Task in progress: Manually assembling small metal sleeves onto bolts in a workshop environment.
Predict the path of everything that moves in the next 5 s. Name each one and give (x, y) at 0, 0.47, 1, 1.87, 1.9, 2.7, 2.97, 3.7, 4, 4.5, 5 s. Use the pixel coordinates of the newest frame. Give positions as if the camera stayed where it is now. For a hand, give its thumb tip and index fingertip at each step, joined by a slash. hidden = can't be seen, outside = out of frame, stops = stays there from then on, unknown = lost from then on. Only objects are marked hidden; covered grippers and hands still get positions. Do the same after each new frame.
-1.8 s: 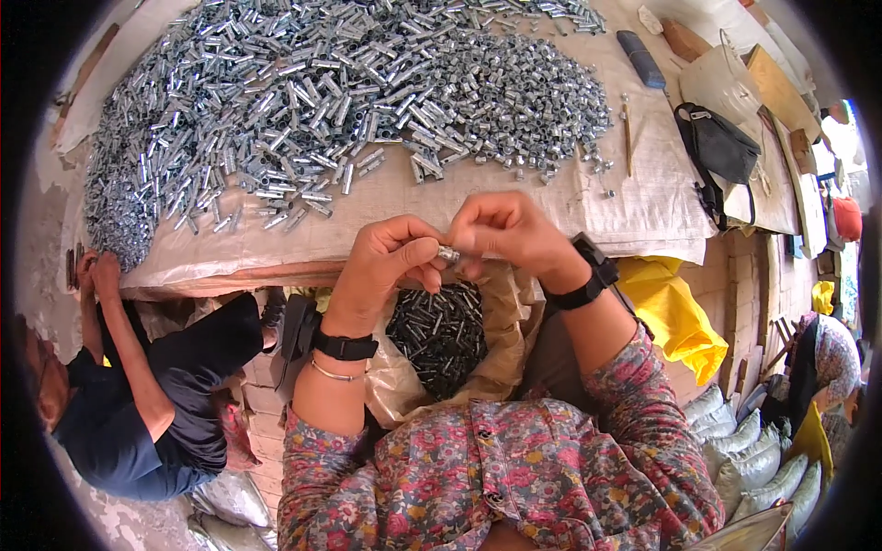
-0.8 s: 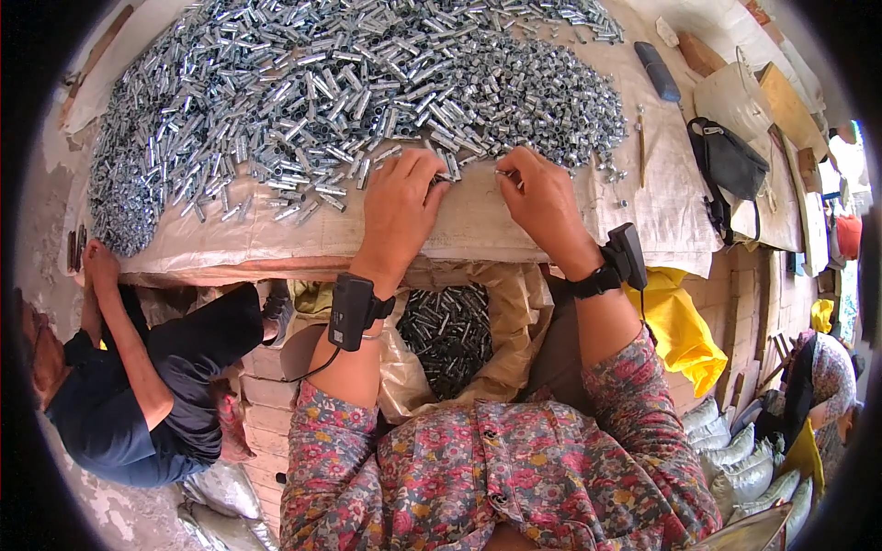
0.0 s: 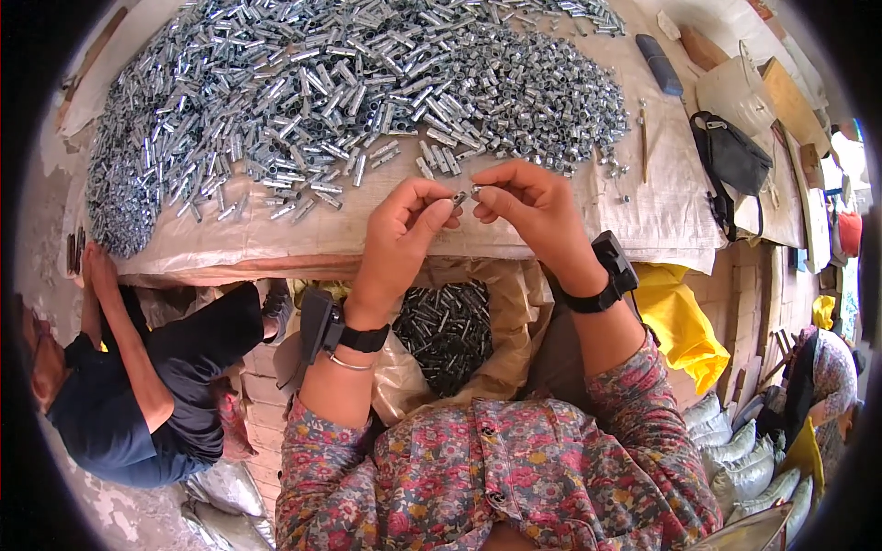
small metal cone nut: (475, 193) (480, 191) (480, 189) (479, 186) (479, 186) (484, 183) (485, 182) (463, 197) (461, 200) (464, 202) (470, 220)
silver metal sleeve: (423, 168) (423, 168) (423, 168) (423, 168) (423, 168) (420, 168) (419, 168) (439, 196) (439, 200) (447, 203) (456, 218)
left hand: (448, 206)/(449, 198) (442, 208)/(444, 195) (436, 205)/(442, 200) (435, 188)/(440, 192) (437, 192)/(441, 196) (427, 165)/(419, 149) (432, 176)/(424, 155) (421, 187)/(425, 181) (418, 193)/(425, 187) (427, 198)/(434, 194) (436, 212)/(442, 209)
right hand: (485, 193)/(477, 183) (488, 194)/(484, 184) (487, 200)/(485, 183) (792, 105)/(794, 101) (783, 105)/(786, 100) (481, 191)/(486, 187) (485, 187)/(487, 178) (466, 202)/(462, 191) (465, 212)/(458, 194) (469, 214)/(462, 199) (473, 231)/(471, 212)

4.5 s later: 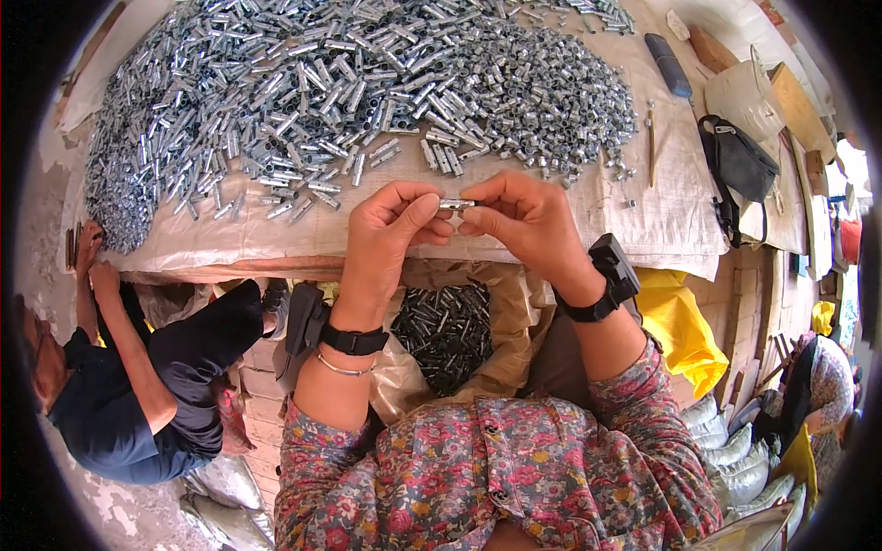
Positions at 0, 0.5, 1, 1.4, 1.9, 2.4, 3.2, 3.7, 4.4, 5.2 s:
small metal cone nut: (467, 204) (473, 222) hidden hidden hidden hidden hidden hidden hidden hidden
silver metal sleeve: (449, 204) (457, 220) (452, 248) hidden hidden hidden hidden hidden hidden hidden
silver metal sleeve: hidden hidden hidden (431, 159) (421, 179) (460, 217) (460, 203) (465, 207) (466, 270) hidden
small metal cone nut: hidden hidden hidden (562, 182) (551, 179) (467, 206) (478, 205) (478, 208) hidden hidden
silver metal sleeve: hidden hidden hidden hidden (441, 163) (451, 196) hidden hidden (415, 185) (415, 185)
silver metal sleeve: hidden hidden hidden hidden (457, 170) (457, 170) (457, 170) (457, 170) (457, 170) (437, 160)
left hand: (429, 199)/(436, 194) (438, 213)/(444, 210) (443, 235)/(443, 240) (439, 171)/(431, 155) (433, 176)/(433, 145) (452, 208)/(463, 180) (443, 198)/(446, 192) (450, 205)/(451, 199) (456, 250)/(454, 249) (432, 172)/(435, 151)
right hand: (472, 216)/(465, 199) (476, 233)/(474, 214) (503, 224)/(500, 213) (567, 189)/(568, 176) (557, 187)/(558, 176) (474, 219)/(468, 199) (480, 215)/(474, 201) (481, 217)/(476, 206) (523, 182)/(530, 180) (544, 175)/(544, 168)

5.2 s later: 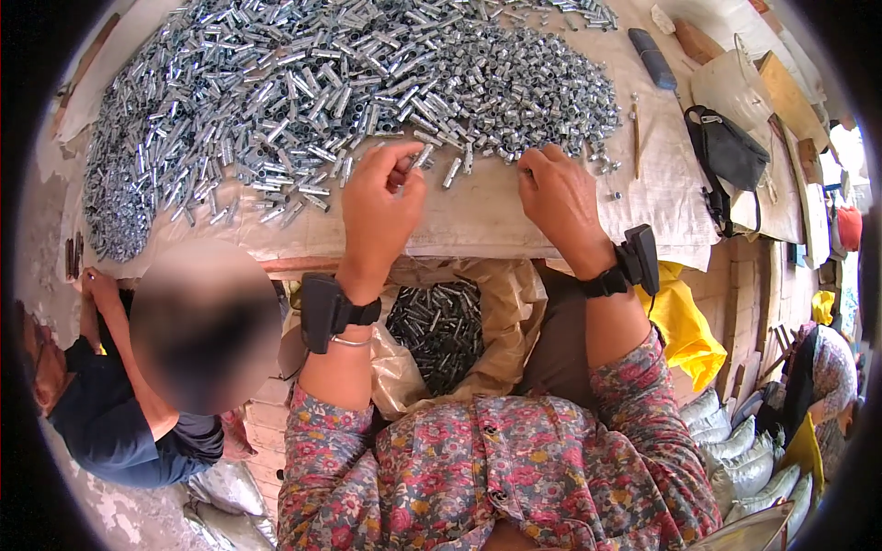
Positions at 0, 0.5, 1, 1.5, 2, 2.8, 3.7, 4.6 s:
silver metal sleeve: (398, 185) (398, 185) (398, 185) (398, 185) (398, 185) (398, 185) (398, 185) (447, 205)
silver metal sleeve: (418, 160) (426, 189) (437, 204) (445, 207) (447, 225) (433, 217) hidden hidden
small metal cone nut: hidden hidden (459, 203) (465, 206) (464, 228) (453, 218) hidden hidden
small metal cone nut: hidden hidden hidden hidden hidden hidden (517, 162) (462, 199)
left hand: (417, 173)/(419, 153) (408, 185)/(422, 182) (422, 201)/(436, 196) (430, 204)/(440, 202) (433, 213)/(445, 220) (419, 206)/(433, 216) (440, 249)/(432, 246) (436, 209)/(442, 204)
right hand: (529, 172)/(529, 166) (529, 167)/(534, 163) (467, 205)/(461, 195) (470, 212)/(467, 197) (468, 233)/(464, 215) (463, 228)/(455, 210) (514, 168)/(522, 157) (469, 204)/(462, 194)

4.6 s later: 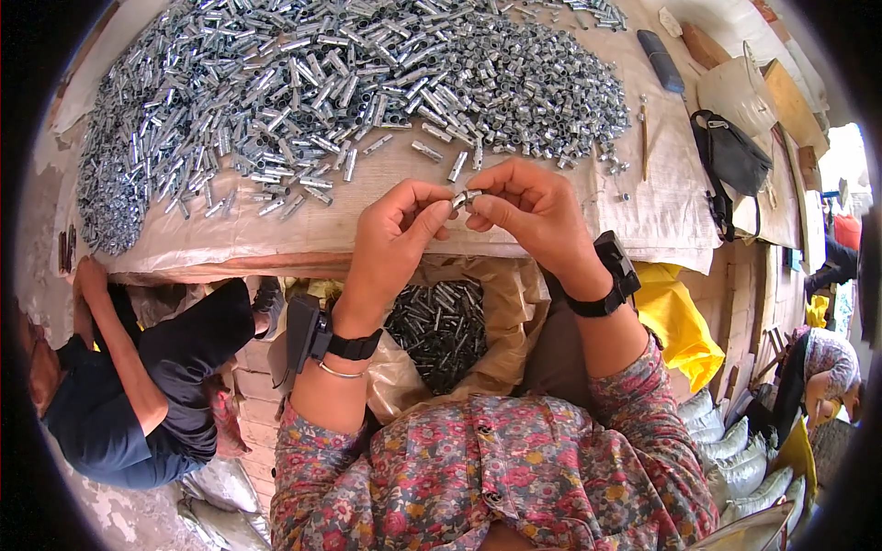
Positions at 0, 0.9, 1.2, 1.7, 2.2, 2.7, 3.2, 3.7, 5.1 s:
silver metal sleeve: (459, 201) (459, 204) (462, 215) (462, 242) hidden hidden hidden hidden hidden
small metal cone nut: (473, 196) (473, 205) (476, 216) hidden hidden hidden hidden hidden hidden
silver metal sleeve: (458, 165) (458, 165) (458, 165) (458, 165) (462, 161) (452, 186) (452, 189) (454, 194) hidden
small metal cone nut: hidden hidden hidden hidden (499, 150) (506, 166) (470, 186) (470, 191) hidden
left hand: (445, 205)/(450, 200) (444, 200)/(448, 202) (443, 206)/(447, 211) (449, 231)/(450, 241) (461, 188)/(460, 175) (439, 192)/(442, 183) (430, 188)/(441, 184) (432, 191)/(444, 190) (423, 172)/(428, 155)
right hand: (480, 201)/(473, 190) (479, 215)/(476, 199) (477, 231)/(472, 214) (487, 206)/(481, 201) (503, 157)/(513, 150) (508, 173)/(510, 161) (483, 189)/(472, 181) (482, 195)/(472, 184) (492, 162)/(496, 150)

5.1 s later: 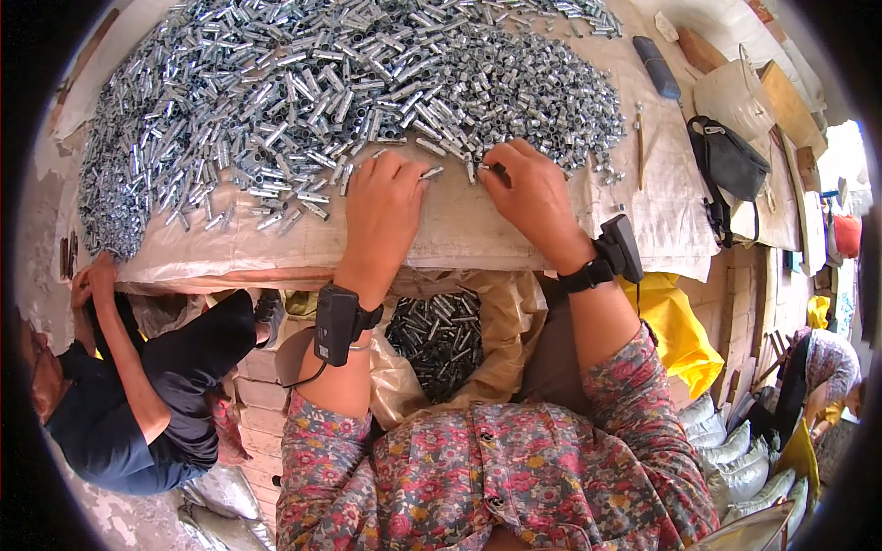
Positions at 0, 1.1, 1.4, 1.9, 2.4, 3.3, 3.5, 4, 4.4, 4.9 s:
silver metal sleeve: (430, 174) (451, 210) (449, 207) (457, 204) (453, 205) (457, 215) (454, 215) hidden hidden hidden
small metal cone nut: (485, 167) (476, 209) (483, 202) (474, 202) (468, 203) (467, 215) hidden hidden hidden hidden
silver metal sleeve: (345, 179) (345, 179) (345, 179) (345, 179) (345, 179) (345, 179) (345, 179) (345, 179) (381, 185) (430, 194)
small metal cone nut: hidden hidden hidden hidden hidden hidden hidden (535, 165) (523, 170) (510, 175)
left hand: (420, 185)/(425, 168) (445, 219)/(448, 202) (445, 219)/(450, 201) (441, 210)/(445, 197) (438, 210)/(442, 198) (439, 216)/(447, 206) (435, 215)/(447, 206) (452, 245)/(448, 240) (366, 188)/(360, 175) (422, 200)/(429, 189)
right hand: (489, 175)/(492, 162) (481, 221)/(485, 206) (488, 211)/(489, 198) (477, 213)/(481, 197) (475, 212)/(478, 199) (473, 211)/(473, 213) (473, 204)/(468, 208) (533, 173)/(540, 162) (523, 176)/(534, 170) (512, 186)/(519, 180)

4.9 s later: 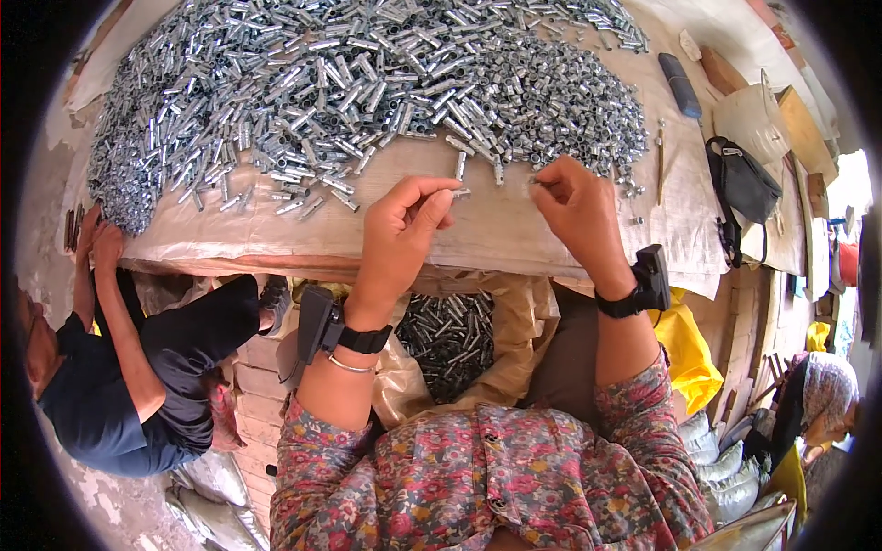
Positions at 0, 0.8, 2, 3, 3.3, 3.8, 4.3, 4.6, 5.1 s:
silver metal sleeve: (458, 193) (483, 212) hidden hidden hidden hidden hidden hidden hidden
small metal cone nut: (533, 180) (496, 212) hidden hidden hidden hidden hidden hidden hidden
silver metal sleeve: (460, 165) (460, 165) (460, 167) (472, 206) (479, 207) (484, 230) hidden hidden hidden
small metal cone nut: hidden hidden (546, 171) (488, 209) (493, 207) (493, 232) hidden hidden hidden
left hand: (447, 199)/(454, 189) (464, 211)/(470, 203) (462, 194)/(465, 178) (450, 195)/(447, 189) (459, 202)/(464, 195) (466, 217)/(473, 217) (471, 271)/(473, 264) (547, 315)/(550, 296) (563, 350)/(565, 336)
right hand: (535, 192)/(542, 186) (500, 223)/(498, 205) (546, 177)/(559, 169) (494, 215)/(488, 203) (498, 213)/(493, 202) (500, 234)/(488, 219) (485, 206)/(487, 203) (477, 207)/(480, 202) (475, 218)/(477, 217)

